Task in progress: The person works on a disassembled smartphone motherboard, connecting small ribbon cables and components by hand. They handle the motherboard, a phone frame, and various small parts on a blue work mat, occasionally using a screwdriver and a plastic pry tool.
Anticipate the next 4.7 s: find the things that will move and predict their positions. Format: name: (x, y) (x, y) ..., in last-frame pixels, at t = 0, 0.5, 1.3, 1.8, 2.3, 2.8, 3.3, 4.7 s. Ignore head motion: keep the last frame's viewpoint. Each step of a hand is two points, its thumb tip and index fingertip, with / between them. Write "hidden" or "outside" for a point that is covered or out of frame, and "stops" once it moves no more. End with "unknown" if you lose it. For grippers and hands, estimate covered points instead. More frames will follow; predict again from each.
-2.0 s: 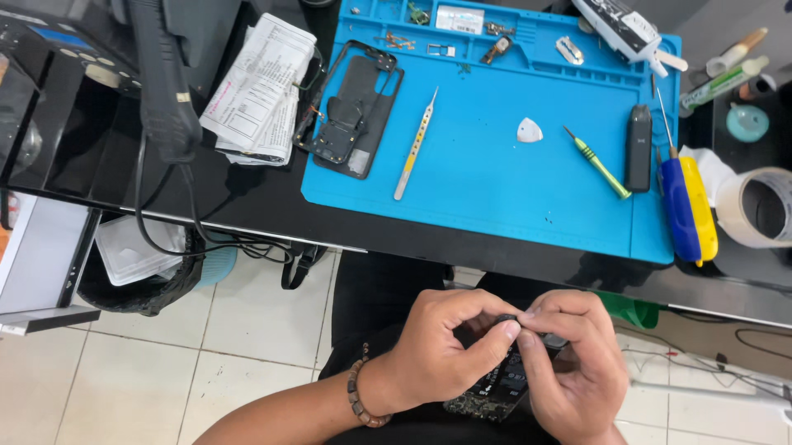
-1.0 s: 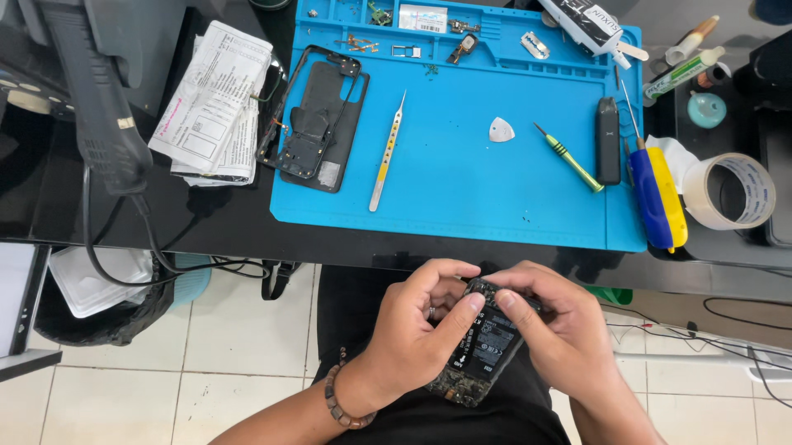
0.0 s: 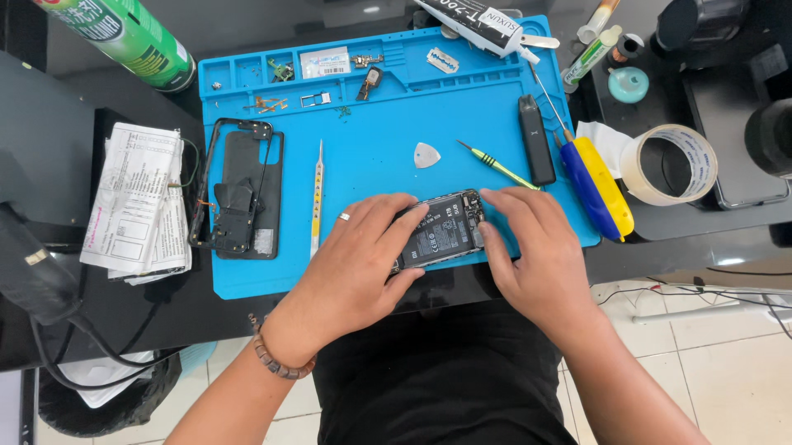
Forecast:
opened smartphone with exposed battery and motherboard: (418, 235) (417, 236) (434, 238) (431, 239) (432, 239) (435, 242) (435, 239) (445, 230)
left hand: (423, 271)/(424, 207) (429, 273)/(427, 206) (464, 260)/(459, 199) (463, 259)/(460, 198) (463, 258)/(459, 195) (456, 263)/(458, 202) (457, 261)/(458, 199) (467, 255)/(460, 184)
right hand: (485, 224)/(485, 194) (474, 224)/(474, 198) (479, 222)/(476, 196) (478, 222)/(475, 194) (476, 223)/(471, 199) (486, 218)/(471, 205) (488, 219)/(475, 205) (482, 224)/(488, 199)

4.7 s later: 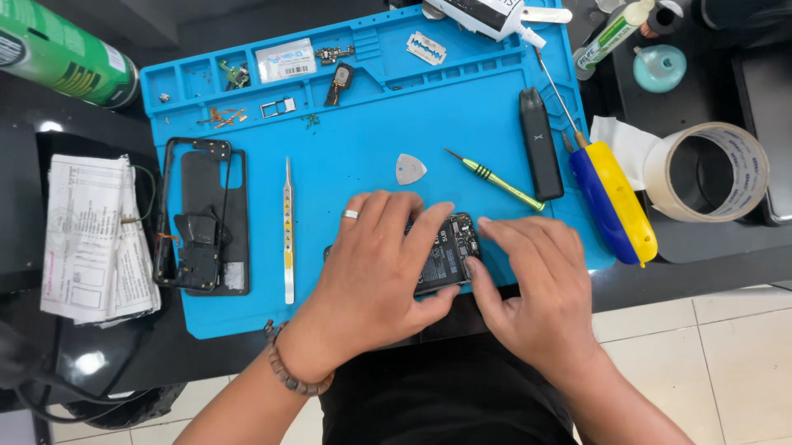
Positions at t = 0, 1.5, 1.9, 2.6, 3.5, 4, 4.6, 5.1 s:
opened smartphone with exposed battery and motherboard: (431, 262) outside outside outside outside outside outside outside
left hand: (458, 287)/(447, 209) outside/(441, 425) (422, 437)/(442, 443) outside outside outside outside outside
right hand: (474, 255)/(480, 227) outside/(471, 436) outside/(470, 442) outside outside outside outside outside

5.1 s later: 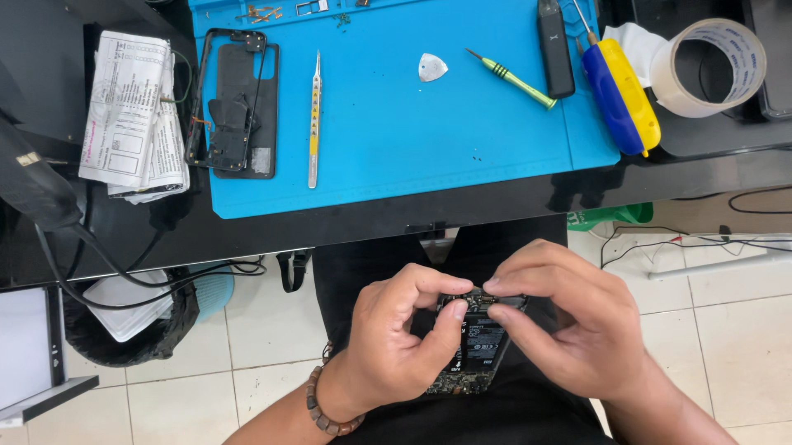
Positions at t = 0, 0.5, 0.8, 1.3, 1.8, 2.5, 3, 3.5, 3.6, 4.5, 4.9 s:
left hand: (460, 303)/(466, 287) (459, 304)/(464, 284) (461, 306)/(467, 286) (450, 299)/(464, 280) (446, 294)/(459, 275) (446, 290)/(460, 272) (444, 291)/(456, 278) (444, 289)/(453, 279) (445, 290)/(457, 278) (448, 293)/(457, 261) (443, 293)/(463, 274)
right hand: (491, 307)/(491, 291) (500, 306)/(496, 287) (502, 301)/(503, 296) (515, 322)/(493, 293) (488, 301)/(485, 284) (485, 299)/(481, 281) (482, 297)/(474, 282) (475, 291)/(477, 282) (479, 285)/(482, 254) (487, 284)/(489, 270) (488, 289)/(487, 275)

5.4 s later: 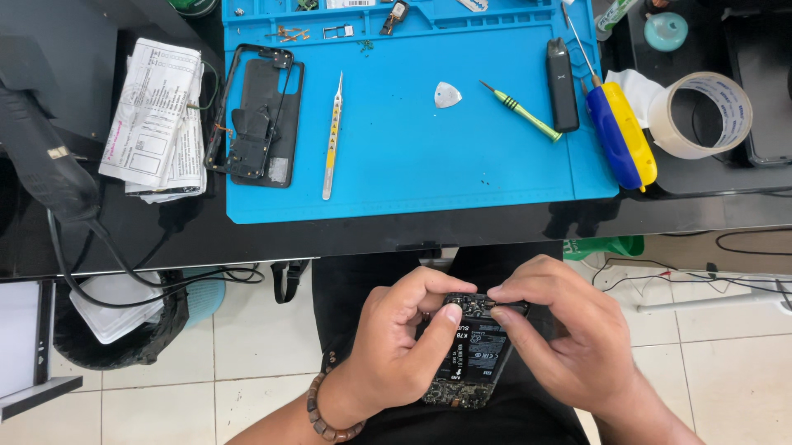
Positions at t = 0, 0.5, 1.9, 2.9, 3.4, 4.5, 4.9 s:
opened smartphone with exposed battery and motherboard: (473, 351) (470, 360) (469, 352) (465, 212) (447, 171) (456, 168) (460, 170)
left hand: (454, 306)/(474, 295) (453, 326)/(474, 316) (457, 320)/(470, 304) (479, 268)/(449, 165) (438, 213)/(454, 133) (473, 205)/(469, 131) (475, 196)/(474, 130)
right hand: (496, 306)/(496, 295) (498, 328)/(496, 321) (489, 320)/(489, 309) (509, 185)/(519, 165) (492, 204)/(521, 154) (481, 200)/(502, 146) (474, 204)/(495, 143)

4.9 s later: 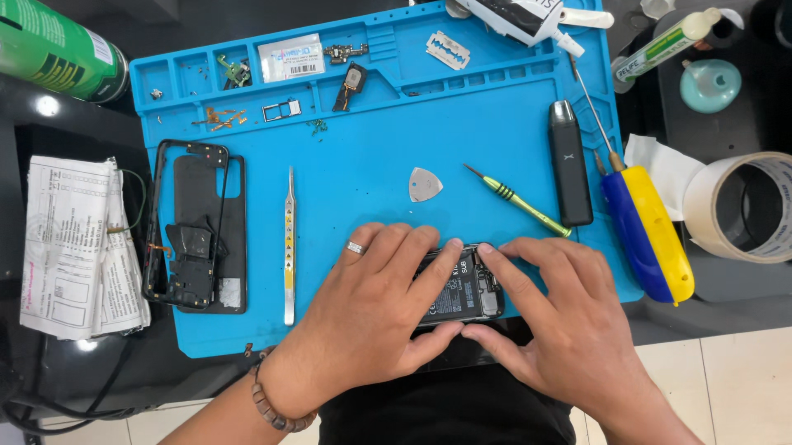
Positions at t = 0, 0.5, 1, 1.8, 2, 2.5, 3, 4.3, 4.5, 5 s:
opened smartphone with exposed battery and motherboard: (443, 290) (444, 295) (447, 294) (447, 296) (447, 298) (447, 295) (455, 305) (406, 303) stops
black plastic phone midframe: (187, 224) (187, 224) (187, 224) (187, 224) (187, 224) (187, 224) (187, 224) (322, 287) (422, 316) (437, 313)
left hand: (463, 324)/(456, 244) (461, 322)/(466, 243) (461, 323)/(468, 245) (464, 323)/(474, 243) (465, 322)/(472, 245) (467, 322)/(473, 245) (467, 344)/(472, 262) (158, 418)/(183, 399) (307, 357)/(327, 352) (327, 319)/(345, 322)
right hand: (462, 328)/(484, 253) (460, 326)/(485, 253) (461, 328)/(490, 256) (465, 322)/(497, 253) (466, 322)/(494, 254) (465, 324)/(494, 256) (479, 331)/(498, 262) outside (473, 397)/(477, 397) (474, 357)/(488, 280)

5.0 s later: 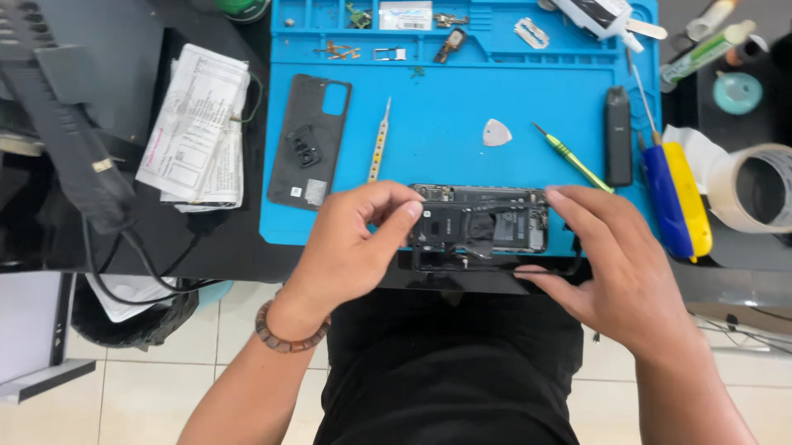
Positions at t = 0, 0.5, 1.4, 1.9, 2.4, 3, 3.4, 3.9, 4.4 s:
black plastic phone midframe: (493, 235) (563, 203) (503, 222) (488, 218) (578, 159) (327, 174) (333, 176) (349, 170) (364, 171)
small black speaker module: (450, 46) (450, 46) (450, 46) (450, 46) (450, 46) (450, 46) (456, 43) (606, 244) (549, 232)
left hand: (416, 205)/(424, 218) (305, 172)/(300, 140) (312, 170)/(303, 141) (432, 254)/(430, 179) (307, 186)/(295, 162) (250, 193)/(237, 157) (266, 195)/(246, 159) (290, 192)/(271, 162) (513, 253)/(515, 228)
right hand: (520, 272)/(552, 194) (554, 257)/(624, 186) (515, 265)/(566, 189) (506, 259)/(536, 178) (571, 222)/(645, 157) (465, 56)/(449, 9) (460, 38)/(461, 29) (596, 254)/(630, 248) (559, 237)/(576, 226)

